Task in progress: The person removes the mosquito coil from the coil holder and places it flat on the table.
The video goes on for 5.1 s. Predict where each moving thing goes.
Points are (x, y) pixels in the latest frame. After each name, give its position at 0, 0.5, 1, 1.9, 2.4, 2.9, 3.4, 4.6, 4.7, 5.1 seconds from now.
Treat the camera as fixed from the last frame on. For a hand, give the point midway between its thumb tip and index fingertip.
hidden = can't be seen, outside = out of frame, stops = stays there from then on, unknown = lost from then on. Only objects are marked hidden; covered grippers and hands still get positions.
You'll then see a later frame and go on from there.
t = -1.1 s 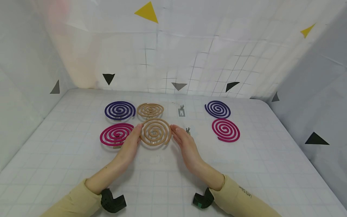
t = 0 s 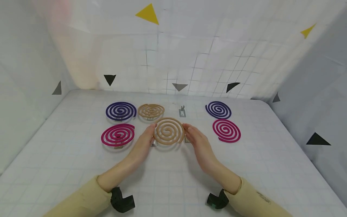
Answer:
tan mosquito coil: (169, 131) (182, 131) (197, 136) (221, 147) (228, 152) (234, 156) stops
left hand: (159, 125) (173, 124) (187, 129) (215, 139) (224, 144) (232, 151) (233, 154) (232, 150) (232, 150) (225, 146)
right hand: (190, 127) (204, 127) (218, 129) (242, 138) (247, 141) (253, 144) (251, 147) (250, 145) stops

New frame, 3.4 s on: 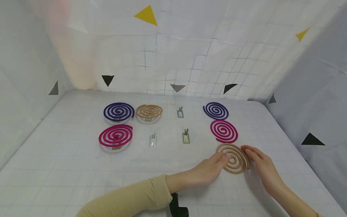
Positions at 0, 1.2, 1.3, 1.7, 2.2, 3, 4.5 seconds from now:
left hand: (231, 154) (230, 151) (230, 150) (223, 146) (193, 135) (159, 116) (139, 98)
right hand: (248, 147) (247, 145) (248, 145) (248, 143) (238, 138) (209, 127) (169, 98)

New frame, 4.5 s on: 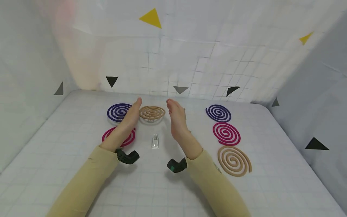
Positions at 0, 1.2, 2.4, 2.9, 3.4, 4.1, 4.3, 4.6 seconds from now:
tan mosquito coil: (152, 113) (152, 113) (152, 111) (153, 110) (154, 109) (173, 107) (181, 106) (194, 108)
right hand: (172, 100) (170, 110) (169, 109) (170, 109) (172, 107) (191, 102) (200, 102) (214, 104)

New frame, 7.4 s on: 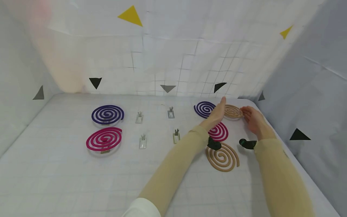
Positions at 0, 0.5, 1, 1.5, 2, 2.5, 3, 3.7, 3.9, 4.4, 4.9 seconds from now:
left hand: (227, 99) (228, 101) (229, 102) (231, 102) (233, 103) (222, 109) (175, 108) (121, 109) (111, 109) (98, 107) (90, 107)
right hand: (249, 106) (247, 107) (248, 107) (249, 107) (249, 107) (248, 105) (237, 108) (201, 110) (189, 110) (166, 110) (147, 112)

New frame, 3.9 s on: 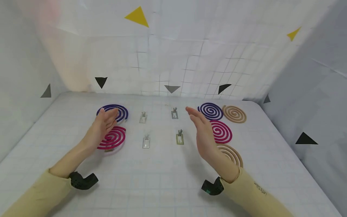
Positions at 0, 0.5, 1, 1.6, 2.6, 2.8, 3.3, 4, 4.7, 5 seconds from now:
left hand: (115, 109) (104, 107) (95, 106) (87, 113) (88, 126) (88, 129) (88, 128) (87, 126) stops
right hand: (194, 111) (170, 111) (151, 112) (132, 117) (125, 134) (125, 135) (125, 136) (125, 134) stops

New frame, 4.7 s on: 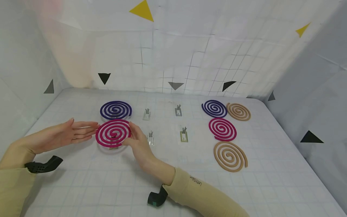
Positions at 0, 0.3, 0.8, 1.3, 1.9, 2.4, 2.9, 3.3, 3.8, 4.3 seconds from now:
pink mosquito coil: (113, 133) (114, 133) (117, 128) (130, 124) (148, 125) (164, 124) (180, 125) (193, 125) (211, 122) (225, 123)
left hand: (90, 122) (90, 121) (91, 117) (108, 115) (131, 118) (152, 118) (170, 120) (185, 121) (203, 114) (218, 113)
right hand: (129, 132) (130, 130) (133, 125) (146, 121) (164, 120) (180, 119) (195, 121) (209, 120) (229, 116) (241, 115)

